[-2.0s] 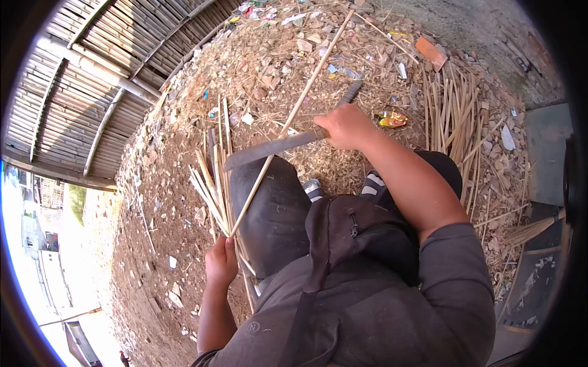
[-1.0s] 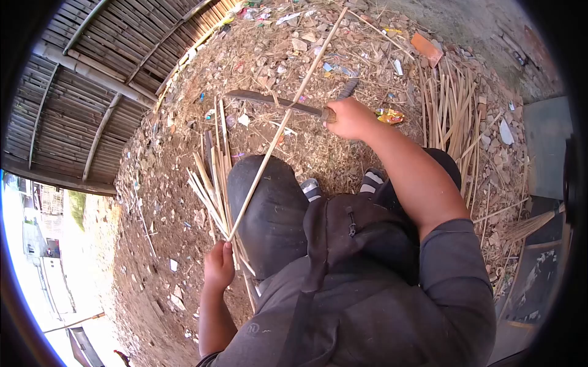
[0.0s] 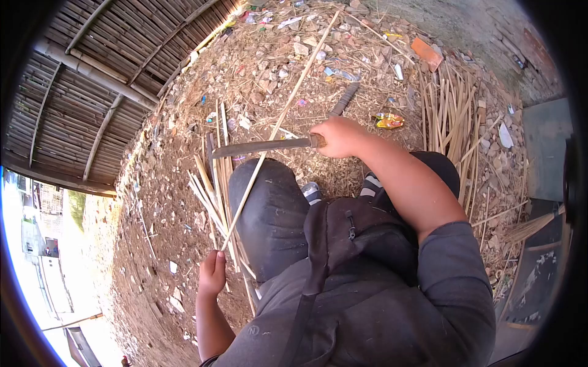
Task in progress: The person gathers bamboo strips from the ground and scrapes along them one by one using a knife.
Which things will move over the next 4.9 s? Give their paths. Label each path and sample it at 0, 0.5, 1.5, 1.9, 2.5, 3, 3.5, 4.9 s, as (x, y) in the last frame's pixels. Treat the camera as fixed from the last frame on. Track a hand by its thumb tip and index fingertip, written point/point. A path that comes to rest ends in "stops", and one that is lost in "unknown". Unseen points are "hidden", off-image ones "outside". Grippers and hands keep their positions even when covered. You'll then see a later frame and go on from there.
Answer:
long machete-style knife: (274, 144) (327, 73) (276, 153) (272, 157) (323, 104) (354, 82) (349, 77) (445, 184)
thin bamboo strip: (266, 150) (260, 167) (276, 147) (278, 148) (272, 181) (237, 179) (217, 208) (217, 208)
left hand: (220, 253)/(222, 264) (209, 265)/(211, 277) (230, 246)/(233, 246) (238, 243)/(239, 248) (239, 243)/(236, 247) (215, 255)/(216, 259) (241, 288)/(240, 288) (245, 289)/(242, 291)
right hand: (321, 148)/(317, 141) (356, 103)/(358, 93) (323, 148)/(321, 138) (321, 151)/(319, 143) (340, 126)/(339, 119) (362, 99)/(367, 97) (354, 103)/(362, 104) (432, 206)/(435, 203)

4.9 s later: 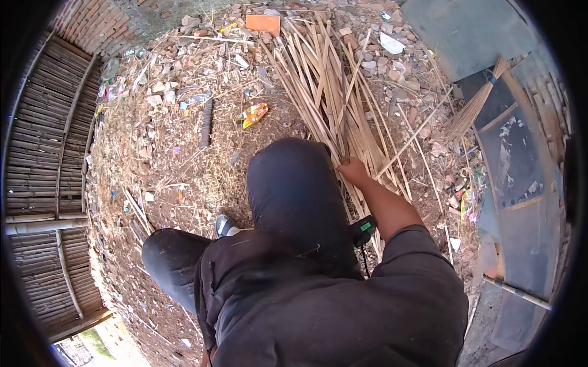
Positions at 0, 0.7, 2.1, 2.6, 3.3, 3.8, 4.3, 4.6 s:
long machete-style knife: (338, 138) (333, 134) (418, 124) (477, 109) outside (79, 100) (94, 121) (117, 173)
wide bamboo strip: hidden hidden (404, 104) (430, 69) (86, 37) (68, 135) (95, 112) (92, 132)
left hand: (224, 335)/(225, 337) (221, 335)/(223, 338) (172, 307)/(176, 312) (126, 286)/(132, 288) (133, 207)/(133, 187) (141, 186)/(143, 175) (132, 189)/(146, 180) (125, 202)/(139, 198)
right hand: (337, 167)/(341, 161) (328, 167)/(330, 160) (436, 163)/(441, 156) (470, 166)/(473, 158) (130, 90)/(135, 81) (111, 168)/(111, 160) (129, 166)/(131, 160) (155, 163)/(152, 152)

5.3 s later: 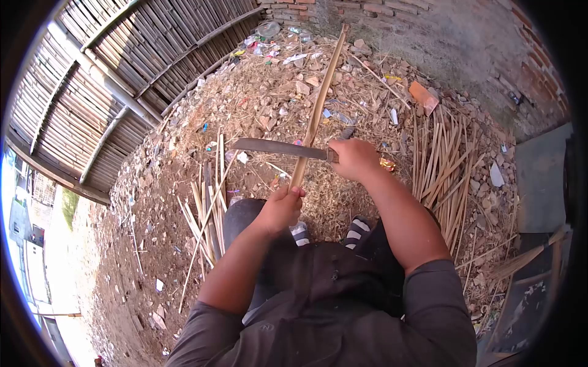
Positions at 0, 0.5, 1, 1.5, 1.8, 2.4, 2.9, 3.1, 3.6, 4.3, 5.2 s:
long machete-style knife: (289, 150) (287, 152) (282, 166) (280, 183) (289, 157) (290, 156) (344, 100) (303, 119) (294, 142) (342, 82) (288, 159)
wide bamboo strip: (318, 108) (314, 110) (315, 114) (313, 117) (312, 121) (316, 124) (309, 121) (312, 116) (300, 108) (331, 67) (253, 158)
left hand: (298, 187)/(302, 195) (294, 187)/(300, 195) (297, 194)/(301, 199) (296, 196)/(300, 201) (293, 196)/(297, 201) (296, 195)/(299, 201) (282, 208)/(286, 214) (286, 202)/(292, 209) (285, 194)/(291, 199) (332, 178)/(339, 180) (194, 149)/(194, 128)
right hand: (335, 161)/(339, 155) (333, 165)/(333, 158) (331, 172)/(330, 165) (326, 179)/(326, 171) (335, 171)/(334, 163) (333, 166)/(335, 158) (359, 140)/(362, 137) (338, 154)/(343, 147) (334, 161)/(340, 157) (330, 149)/(340, 147) (353, 183)/(347, 168)

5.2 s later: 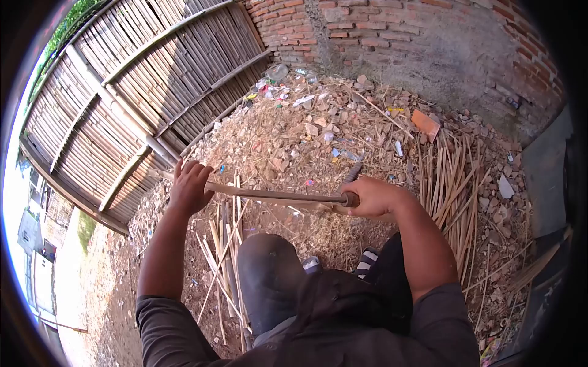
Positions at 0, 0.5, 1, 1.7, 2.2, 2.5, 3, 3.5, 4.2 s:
long machete-style knife: (292, 196) (311, 172) (293, 205) (283, 223) (298, 186) (285, 222) (287, 220) (290, 214) (305, 194)
wide bamboo strip: (262, 196) (266, 193) (278, 237) (270, 243) (269, 238) (271, 241) (273, 241) (273, 244) (272, 247)
left hand: (212, 189)/(212, 170) (230, 254)/(222, 265) (251, 279)/(243, 285) (241, 271)/(240, 286) (242, 270)/(241, 285) (245, 271)/(243, 283) (244, 270)/(241, 283) (250, 275)/(242, 284) (249, 277)/(239, 285)
right hand: (350, 214)/(345, 202) (352, 195)/(357, 182) (325, 219)/(328, 211) (321, 225)/(326, 218) (326, 208)/(330, 202) (322, 224)/(325, 215) (327, 223)/(332, 214) (328, 226)/(336, 216) (336, 214)/(341, 204)

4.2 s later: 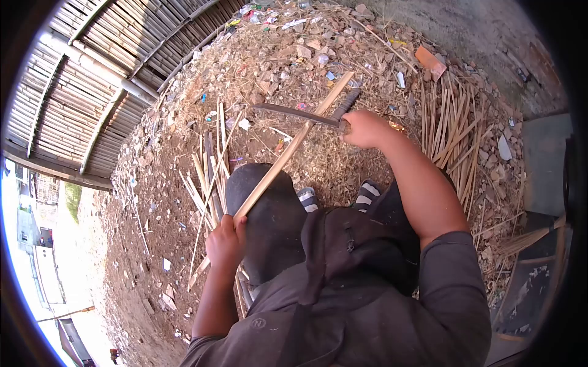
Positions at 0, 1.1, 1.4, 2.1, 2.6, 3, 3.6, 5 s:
long machete-style knife: (305, 115) (306, 109) (297, 122) (277, 159) (292, 120) (301, 108) (306, 97) (301, 106)
left hand: (242, 218)/(231, 230) (242, 223)/(230, 230) (245, 232)/(234, 240) (241, 231)/(235, 238) (235, 226)/(230, 237) (233, 226)/(229, 236) (234, 225)/(235, 239) (241, 238)/(230, 249)
right hand: (343, 139)/(348, 128) (349, 132)/(352, 122) (344, 141)/(345, 127) (326, 160)/(327, 152) (333, 141)/(333, 135) (340, 132)/(338, 128) (345, 128)/(348, 116) (341, 133)/(343, 126)

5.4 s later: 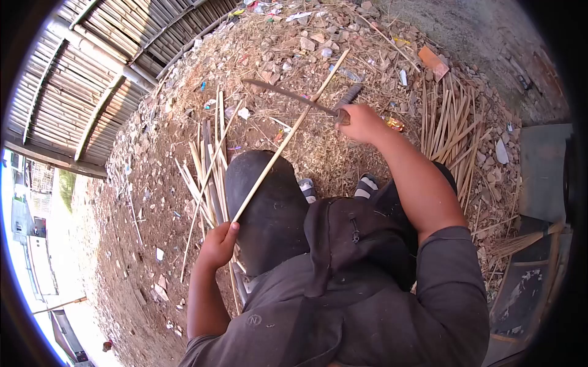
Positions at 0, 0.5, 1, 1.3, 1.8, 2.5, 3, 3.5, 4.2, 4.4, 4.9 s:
long machete-style knife: (299, 98) (300, 98) (316, 79) (285, 128) (297, 103) (287, 119) (284, 138) (309, 100) (288, 129) (337, 87) (333, 87)
wide bamboo strip: (265, 172) (261, 165) (264, 163) (265, 163) (265, 160) (266, 167) stops
left hand: (237, 223)/(232, 237) (229, 218)/(229, 242) (231, 219)/(229, 239) (232, 220)/(230, 238) (229, 222)/(228, 240) (236, 230)/(226, 241) (239, 230)/(226, 239) (236, 229)/(226, 238) (234, 227)/(222, 237) stops
right hand: (339, 128)/(340, 118) (340, 125)/(340, 115) (351, 113)/(353, 106) (336, 138)/(336, 128) (343, 127)/(343, 119) (341, 135)/(339, 126) (338, 141)/(335, 131) (347, 132)/(347, 123) (343, 141)/(340, 132) (358, 119)/(360, 113) (354, 119)/(355, 110)

